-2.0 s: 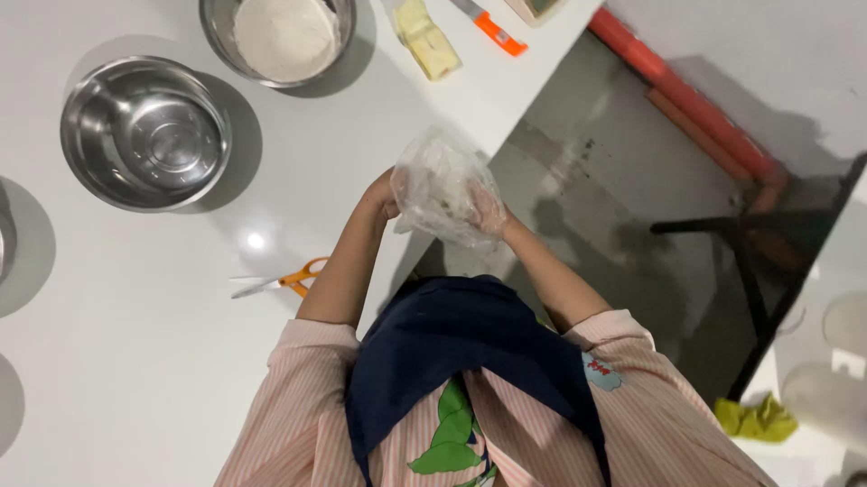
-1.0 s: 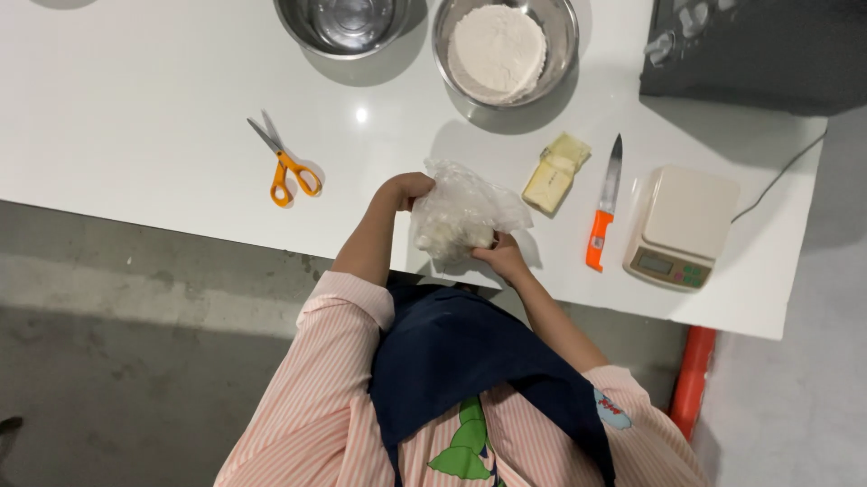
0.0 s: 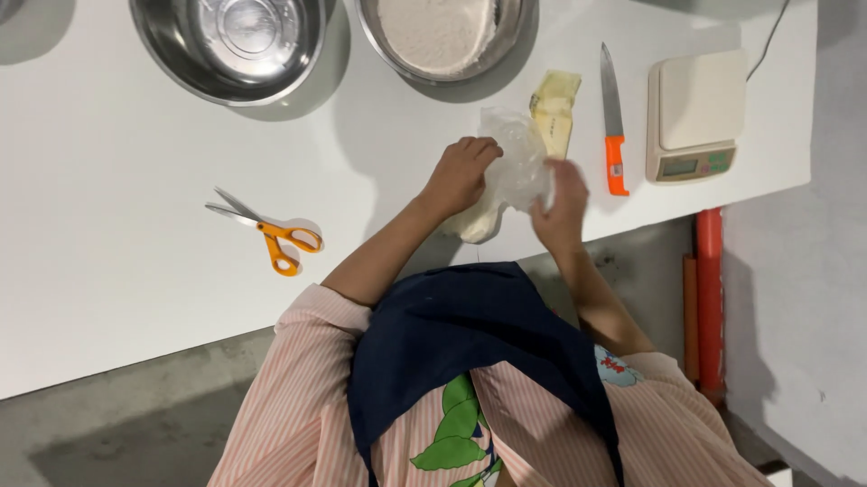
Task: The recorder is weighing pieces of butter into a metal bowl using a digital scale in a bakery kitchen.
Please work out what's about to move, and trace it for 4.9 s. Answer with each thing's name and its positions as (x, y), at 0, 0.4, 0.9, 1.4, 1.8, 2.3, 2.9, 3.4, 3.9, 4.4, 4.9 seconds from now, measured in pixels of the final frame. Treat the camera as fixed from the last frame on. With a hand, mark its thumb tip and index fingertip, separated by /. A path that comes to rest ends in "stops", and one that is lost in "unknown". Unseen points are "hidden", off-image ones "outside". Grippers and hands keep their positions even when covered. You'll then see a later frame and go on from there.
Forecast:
clear plastic bag of white fat: (499, 176) (481, 176) (486, 175) (467, 190) (459, 195) (449, 194) (456, 192) (447, 192) (440, 189) (431, 169) (439, 171)
small white lump of fat: hidden hidden hidden hidden hidden (448, 196) (463, 195) (455, 193) (452, 193) (463, 162) (463, 160)
left hand: (472, 170)/(495, 153) (457, 164)/(453, 150) (444, 171)/(445, 173) (426, 166)/(432, 177) (421, 175)/(420, 180) (402, 173)/(399, 178) (444, 214)/(455, 183) (449, 224)/(440, 165) (451, 206)/(434, 158) (447, 193)/(414, 138) (439, 176)/(414, 141)
right hand: (544, 193)/(556, 165) (488, 222)/(484, 207) (468, 235)/(459, 218) (474, 192)/(472, 207) (470, 219)/(475, 221) (469, 226)/(483, 186) (455, 205)/(460, 182) (449, 204)/(453, 186) (443, 197)/(449, 183) (454, 163)/(459, 152) (479, 163)/(473, 157)

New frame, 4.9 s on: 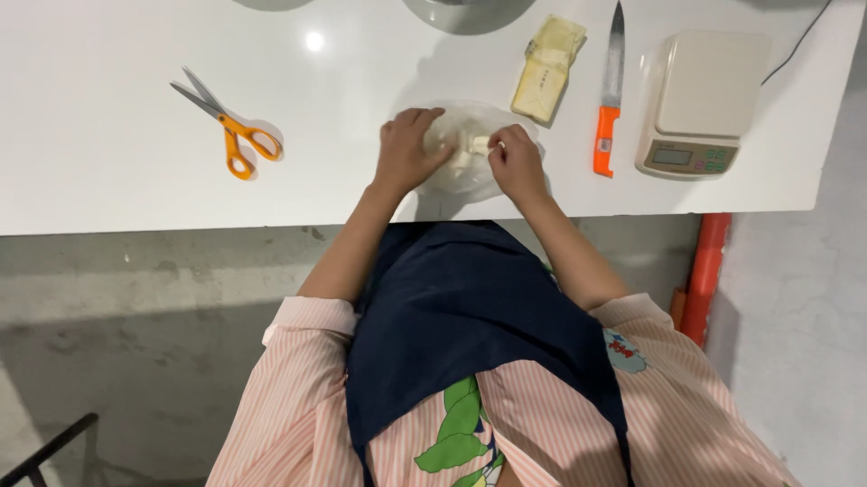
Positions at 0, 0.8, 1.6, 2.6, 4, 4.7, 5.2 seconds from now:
clear plastic bag of white fat: (455, 149) (483, 219) (483, 219) (483, 219) (325, 139) (336, 143) (336, 143)
steel mixing bowl: hidden outside (432, 40) (572, 78) (580, 64) stops
orange-handled knife: (610, 103) (610, 103) (610, 103) (610, 103) (610, 103) (610, 103) (477, 105)
small white lump of fat: (481, 143) (513, 213) (513, 213) (513, 213) (513, 213) (513, 213) (483, 148)
left hand: (454, 155)/(435, 112) (245, 32)/(264, 34) (355, 113)/(363, 114) (464, 86)/(462, 99) (374, 136)/(360, 127) (452, 122)/(444, 103) (468, 176)/(473, 134)
right hand: (496, 150)/(492, 143) (544, 230)/(549, 233) (568, 223)/(581, 237) (523, 211)/(536, 219) (497, 212)/(499, 208) (487, 195)/(488, 167) (494, 161)/(490, 131)

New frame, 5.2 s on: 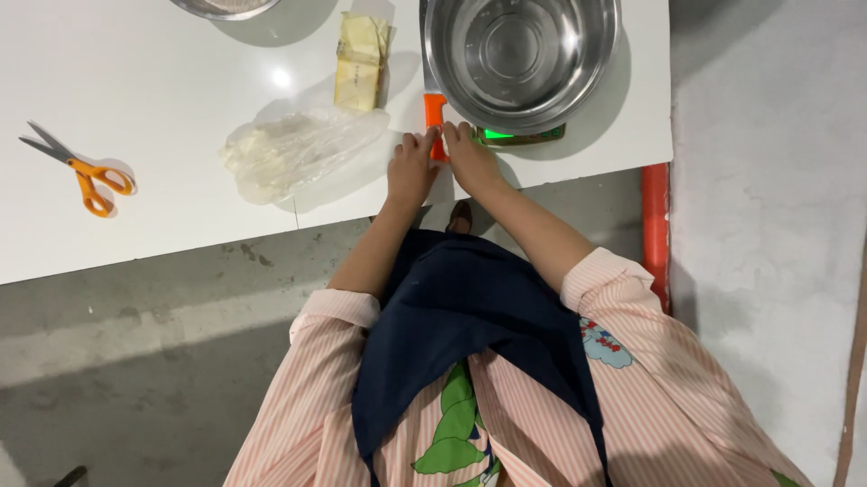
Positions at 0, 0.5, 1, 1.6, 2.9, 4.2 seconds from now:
clear plastic bag of white fat: (295, 157) (295, 157) (295, 157) (322, 150) (365, 126) (338, 45)
orange-handled knife: (433, 97) (433, 76) stops
yellow butter block in paper wrapper: (360, 65) (360, 65) (360, 65) (360, 65) (480, 101) (449, 105)
small white lump of fat: (446, 139) (517, 49) (511, 47) (582, 77) stops
left hand: (435, 170)/(434, 127) (425, 146)/(427, 110) (396, 168)/(392, 146) (381, 170)/(364, 144) (368, 179)/(371, 142) (414, 148)/(423, 119)
right hand: (458, 152)/(450, 123) (502, 73)/(528, 22) (515, 72)/(534, 23) (458, 199)/(455, 188) (463, 124)/(479, 95) (474, 104)/(467, 95)

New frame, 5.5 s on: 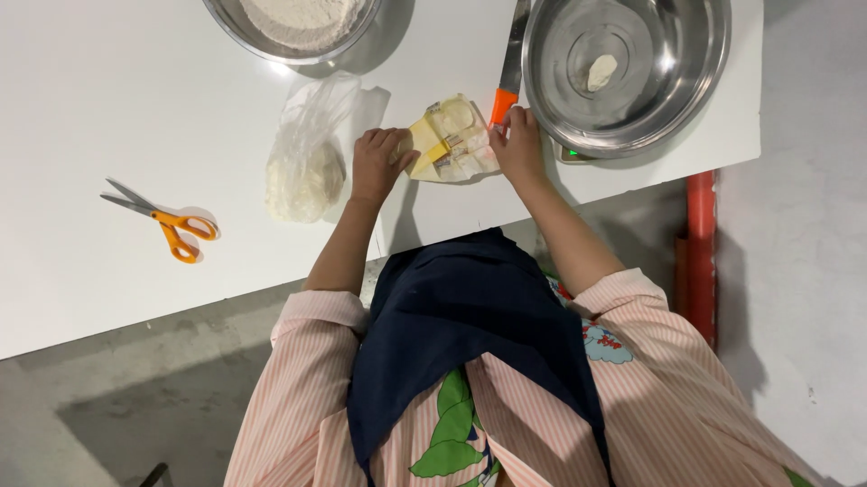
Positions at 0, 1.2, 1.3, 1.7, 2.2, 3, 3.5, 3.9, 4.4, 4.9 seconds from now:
orange-handled knife: (508, 89) (485, 115) (487, 122) (499, 131) (456, 159) (447, 162) (446, 162) (445, 165) (455, 173) (476, 162)
yellow butter block in paper wrapper: (444, 141) (427, 134) (425, 135) (423, 129) (418, 128) (412, 125) (410, 126) (407, 131) (414, 134) (415, 139)
left hand: (415, 155)/(405, 132) (378, 112)/(371, 107) (377, 114)/(372, 112) (397, 104)/(417, 76) (392, 104)/(392, 72) (440, 149)/(367, 96) (438, 157)/(372, 99) (438, 156)/(369, 100) (431, 167)/(382, 106) (419, 145)/(380, 100)
right hand: (492, 132)/(507, 120) (484, 157)/(500, 136) (490, 159)/(505, 136) (500, 166)/(511, 150) (468, 192)/(474, 175) (458, 189)/(468, 185) (456, 188)/(468, 185) (455, 188)/(466, 183) (469, 189)/(471, 200) (487, 186)/(503, 171)

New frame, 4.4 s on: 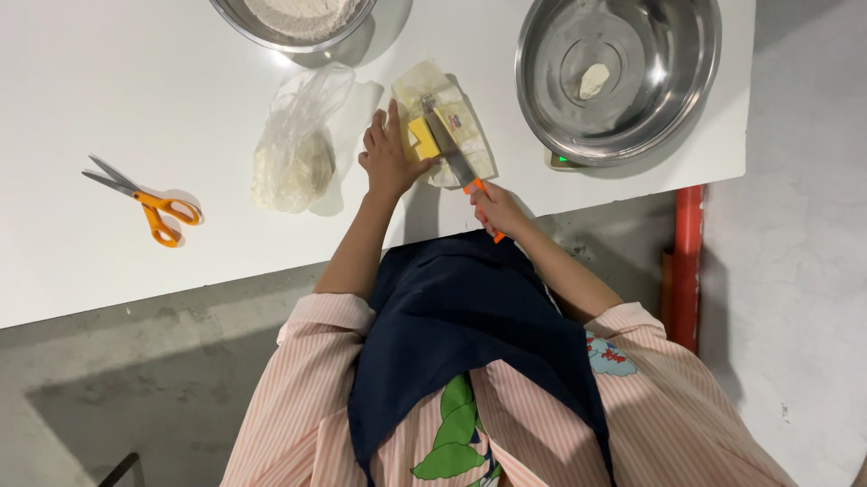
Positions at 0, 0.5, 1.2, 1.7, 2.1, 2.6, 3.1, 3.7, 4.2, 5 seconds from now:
orange-handled knife: (463, 173) (490, 167) (494, 167) (491, 170) (493, 170) (496, 168) (490, 170) (485, 168) (474, 166) (458, 199)
yellow butter slice: (444, 129) (443, 127) (443, 118) (437, 120) (433, 120) (434, 113) (429, 115) (427, 113) (425, 113) (419, 126)
left hand: (437, 166)/(391, 103) (426, 144)/(390, 97) (453, 115)/(438, 127) (450, 120)/(439, 126) (446, 125)/(433, 123) (443, 121)/(432, 117) (436, 116)/(426, 122) (433, 117)/(427, 118) (433, 107)/(432, 111) (446, 128)/(425, 116)
right hand: (474, 190)/(475, 202) (493, 188)/(509, 174) (491, 187)/(507, 175) (489, 189)/(504, 177) (490, 189)/(505, 175) (491, 187)/(506, 173) stops

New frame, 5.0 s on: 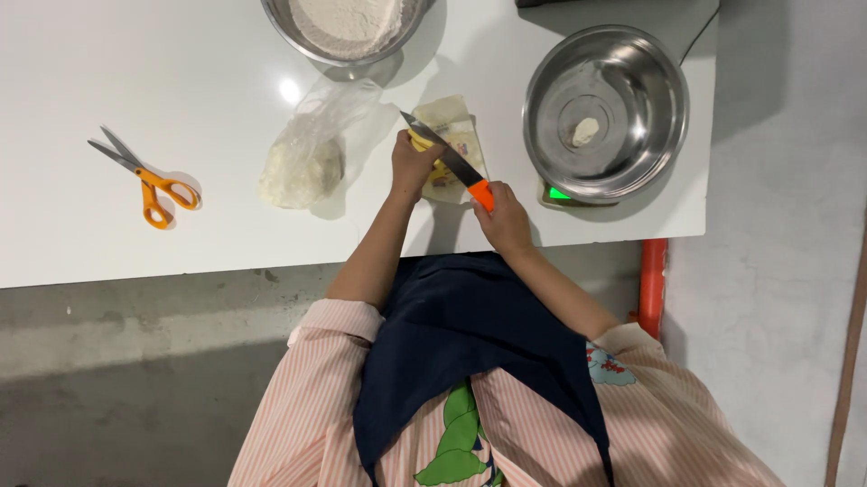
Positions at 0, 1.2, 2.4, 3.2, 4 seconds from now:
orange-handled knife: (467, 176) (451, 208) (514, 176) (514, 176) (497, 172)
yellow butter slice: (420, 141) (390, 187) (543, 111) (617, 122) (617, 122)
left hand: (443, 146)/(425, 135) (411, 173)/(399, 168) (510, 112)/(503, 99) (401, 109)/(401, 75) (380, 175)/(369, 150)
right hand: (474, 201)/(488, 189) (468, 214)/(481, 199) (466, 228)/(469, 211) (476, 224)/(470, 214) (496, 202)/(494, 180)

